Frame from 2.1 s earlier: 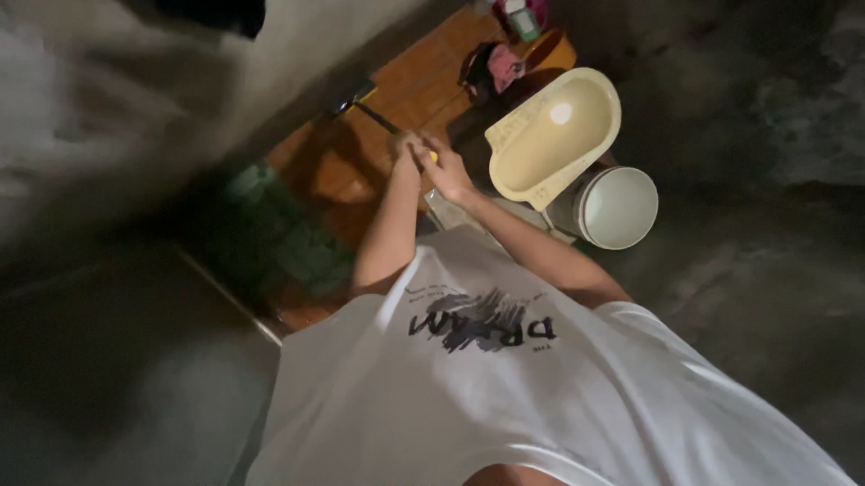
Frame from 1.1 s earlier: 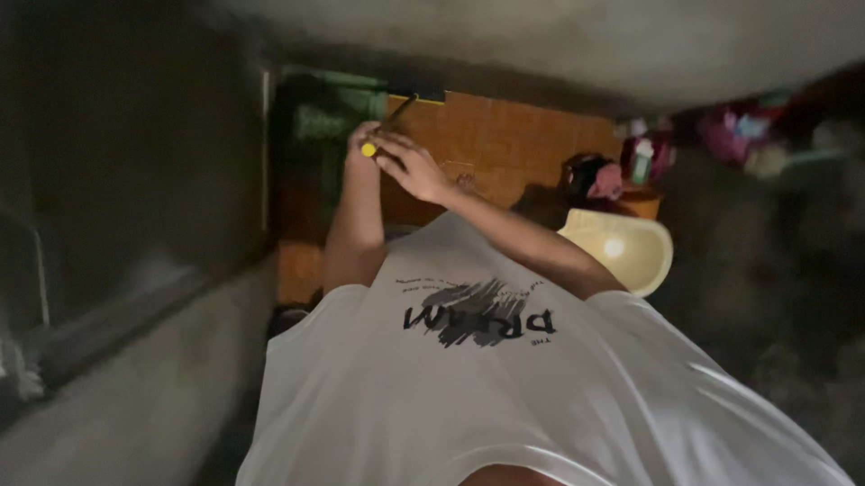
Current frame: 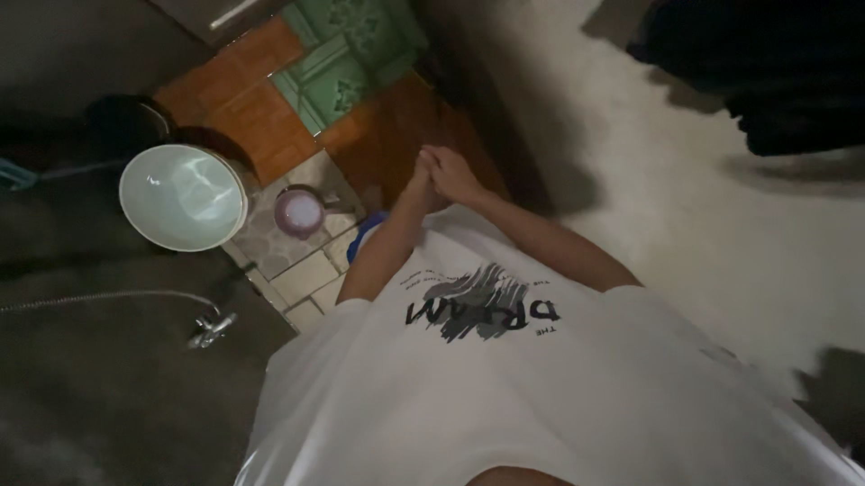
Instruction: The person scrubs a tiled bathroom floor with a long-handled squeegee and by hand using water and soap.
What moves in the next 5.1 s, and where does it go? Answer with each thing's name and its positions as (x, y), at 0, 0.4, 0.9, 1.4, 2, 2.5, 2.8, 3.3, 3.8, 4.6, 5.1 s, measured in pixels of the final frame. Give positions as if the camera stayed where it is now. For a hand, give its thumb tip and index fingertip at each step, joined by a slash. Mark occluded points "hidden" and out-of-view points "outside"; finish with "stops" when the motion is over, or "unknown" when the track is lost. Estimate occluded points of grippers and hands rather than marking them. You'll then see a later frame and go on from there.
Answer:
long-handled floor brush with yellow grip: (426, 132) (454, 133) (478, 134) (487, 132) (468, 113) (446, 69) (450, 81) (439, 43) (449, 76) (452, 75) (471, 80)
left hand: (435, 149)/(454, 154) (461, 146)/(478, 147) (498, 147)/(506, 152) (524, 154)/(512, 153) (505, 145)/(497, 149) (476, 113)/(461, 104) (483, 128)/(458, 109) (478, 107)/(470, 103) (483, 133)/(462, 115) (480, 121)/(462, 94) (503, 113)/(492, 83)
right hand: (425, 156)/(425, 152) (463, 166)/(458, 160) (494, 156)/(492, 163) (498, 171)/(495, 164) (510, 151)/(505, 113) (513, 130)/(511, 86) (511, 129)/(514, 83) (513, 138)/(514, 92) (502, 121)/(499, 74) (512, 108)/(513, 56) (503, 112)/(498, 63)

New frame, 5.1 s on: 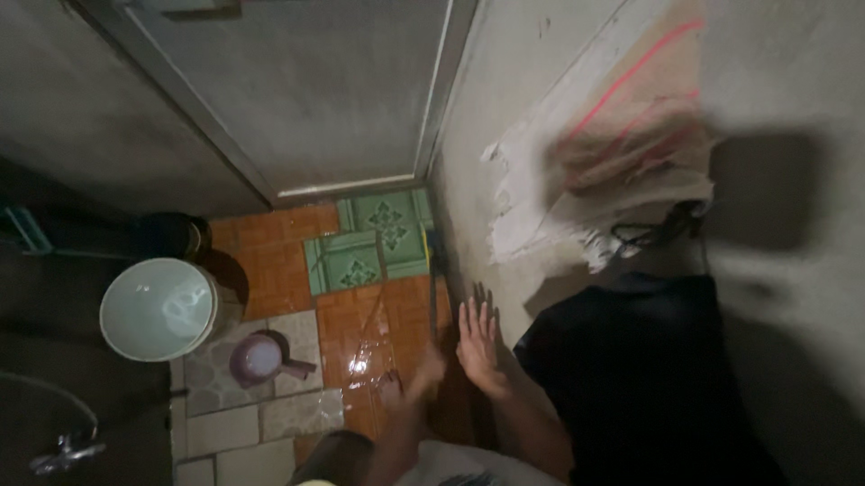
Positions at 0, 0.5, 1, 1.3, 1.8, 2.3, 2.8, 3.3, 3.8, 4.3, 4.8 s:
long-handled floor brush with yellow grip: (432, 308) (434, 292) (429, 301) (430, 328) (430, 318) (427, 264) (419, 269) (381, 303) (404, 269) (417, 295) (415, 270)
left hand: (451, 346)/(450, 317) (455, 364)/(450, 350) (437, 359)/(433, 356) (431, 389)/(426, 381) (435, 360)/(432, 343) (431, 304)/(429, 295) (427, 311)/(420, 291) (401, 341)/(406, 336) (404, 304)/(411, 298) (422, 342)/(425, 333) (410, 303)/(410, 297)
right hand: (460, 344)/(464, 303) (460, 357)/(466, 311) (454, 348)/(456, 306) (447, 358)/(449, 316) (453, 348)/(460, 308) (460, 336)/(464, 296) (448, 319)/(452, 278) (442, 342)/(444, 301) (451, 348)/(450, 310) (456, 346)/(458, 304) (442, 325)/(445, 284)

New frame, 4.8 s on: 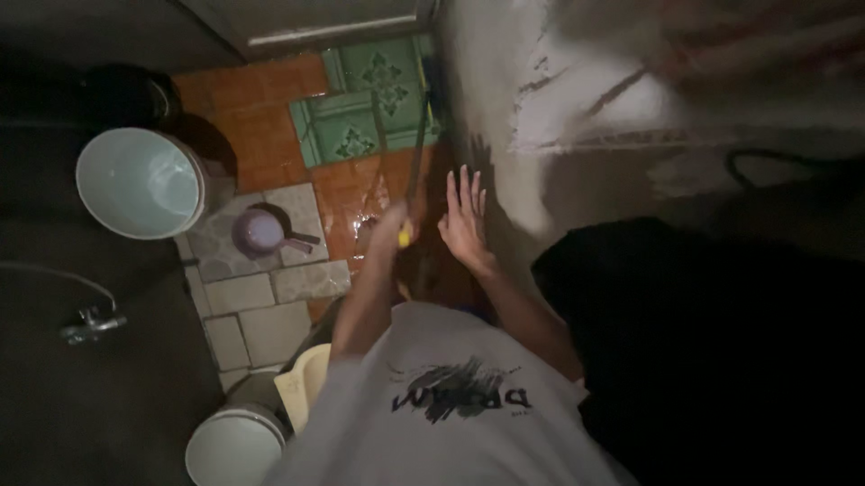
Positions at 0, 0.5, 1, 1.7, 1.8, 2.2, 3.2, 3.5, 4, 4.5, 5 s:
long-handled floor brush with yellow grip: (418, 151) (424, 144) (415, 172) (427, 250) (430, 248) (422, 249) (430, 262) (428, 268) (430, 255) (438, 278) (432, 262)
left hand: (412, 189)/(412, 181) (433, 186)/(429, 179) (413, 232)/(404, 214) (418, 299)/(414, 284) (428, 305)/(427, 296) (413, 296)/(405, 288) (430, 327)/(428, 325) (424, 331)/(419, 309) (421, 334)/(416, 306) (428, 344)/(424, 320) (421, 333)/(417, 304)
right hand: (448, 218)/(453, 175) (437, 190)/(452, 148) (439, 229)/(455, 191) (454, 327)/(472, 294) (456, 323)/(474, 291) (451, 324)/(467, 292) (455, 333)/(471, 303) (455, 334)/(472, 303) (463, 327)/(479, 294) (448, 326)/(462, 291) (455, 320)/(471, 288)

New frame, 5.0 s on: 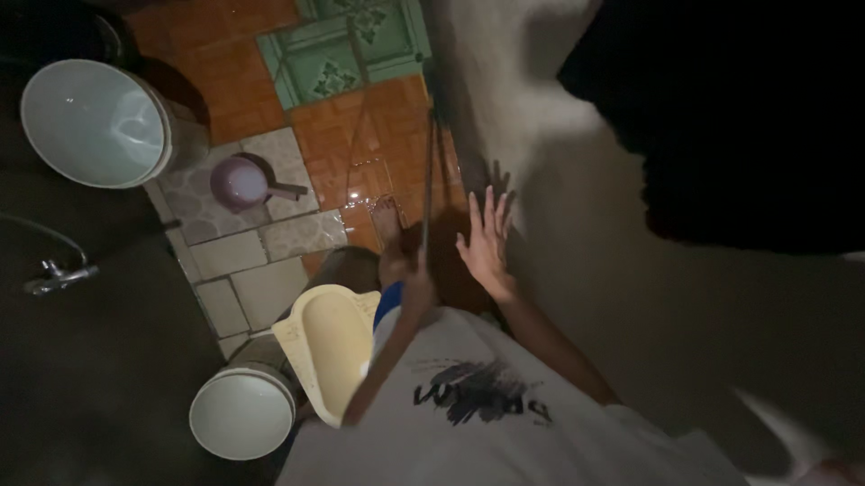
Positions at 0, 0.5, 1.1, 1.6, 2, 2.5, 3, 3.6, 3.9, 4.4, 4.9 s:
long-handled floor brush with yellow grip: (428, 178) (418, 175) (375, 200) (421, 195) (433, 192) (418, 177) (422, 165) (404, 104) (408, 103) (405, 97) (383, 68)
left hand: (424, 257)/(417, 228) (412, 249)/(417, 247) (380, 286)/(369, 262) (415, 249)/(411, 228) (421, 240)/(411, 226) (406, 261)/(397, 245) (403, 235)/(407, 215) (412, 178)/(405, 167) (406, 161)/(398, 141) (406, 171)/(402, 150) (406, 136)/(394, 119)
right hand: (460, 234)/(474, 193) (454, 235)/(466, 191) (454, 227)/(462, 183) (448, 225)/(460, 179) (461, 223)/(474, 179) (452, 219)/(467, 174) (452, 211)/(468, 166) (427, 163)/(450, 107) (415, 130)/(438, 68) (424, 147)/(447, 90) (437, 159)/(456, 107)

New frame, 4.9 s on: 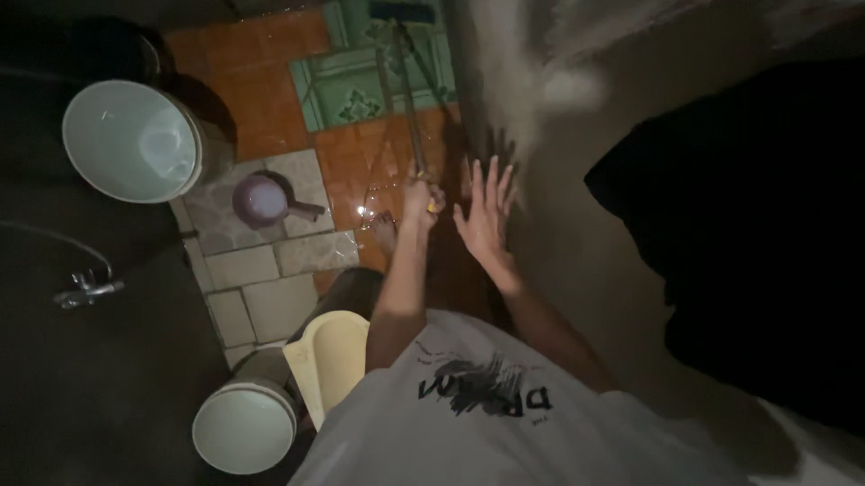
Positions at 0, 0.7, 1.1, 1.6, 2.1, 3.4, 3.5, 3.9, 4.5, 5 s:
long-handled floor brush with yellow grip: (411, 111) (360, 85) (299, 95) (282, 55) (292, 66) (257, 28) (254, 21) outside outside outside
left hand: (427, 176)/(417, 157) (379, 135)/(385, 135) (297, 154)/(304, 158) (267, 110)/(273, 102) (294, 109)/(305, 114) (279, 68)/(289, 62) (290, 60)/(304, 59) outside outside outside
right hand: (458, 206)/(481, 162) (444, 187)/(460, 143) (400, 176)/(412, 129) (282, 141)/(299, 88) (276, 125)/(283, 73) (262, 67)/(261, 55) (273, 57)/(275, 49) outside/(302, 12) outside outside

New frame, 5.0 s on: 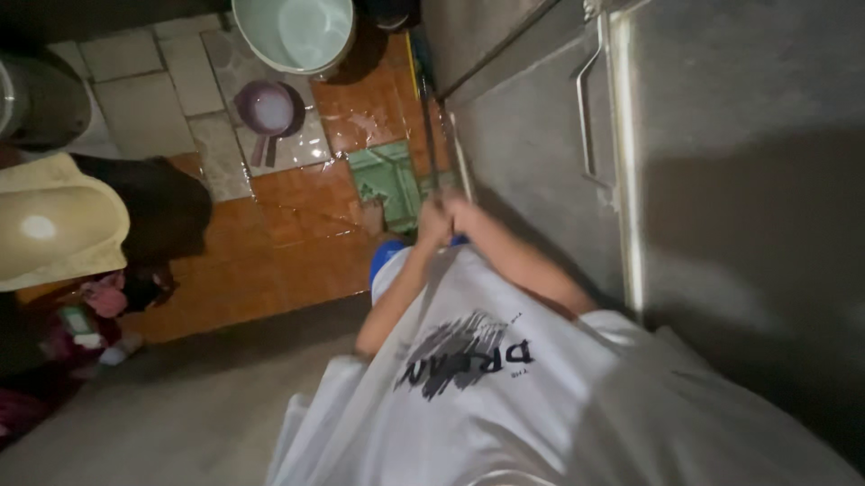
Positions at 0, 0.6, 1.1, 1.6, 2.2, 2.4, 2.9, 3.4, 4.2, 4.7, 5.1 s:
long-handled floor brush with yellow grip: (428, 135) (431, 160) (422, 138) (420, 138) (424, 190) (416, 139) (419, 181) (388, 199) (371, 173) (337, 150) (314, 141)
left hand: (451, 205)/(446, 205) (445, 220)/(438, 211) (437, 202)/(426, 190) (434, 214)/(426, 192) (431, 254)/(427, 241) (433, 215)/(430, 206) (429, 250)/(427, 248) (362, 230)/(363, 237) (328, 204)/(357, 187) (323, 156)/(320, 156) (281, 141)/(283, 152)
right hand: (422, 193)/(418, 192) (429, 205)/(437, 208) (448, 179)/(462, 135) (449, 200)/(459, 150) (451, 202)/(464, 158) (450, 209)/(461, 164) (442, 205)/(453, 162) (401, 219)/(425, 182) (365, 191)/(369, 170) (352, 143)/(352, 137) (377, 127)/(382, 132)

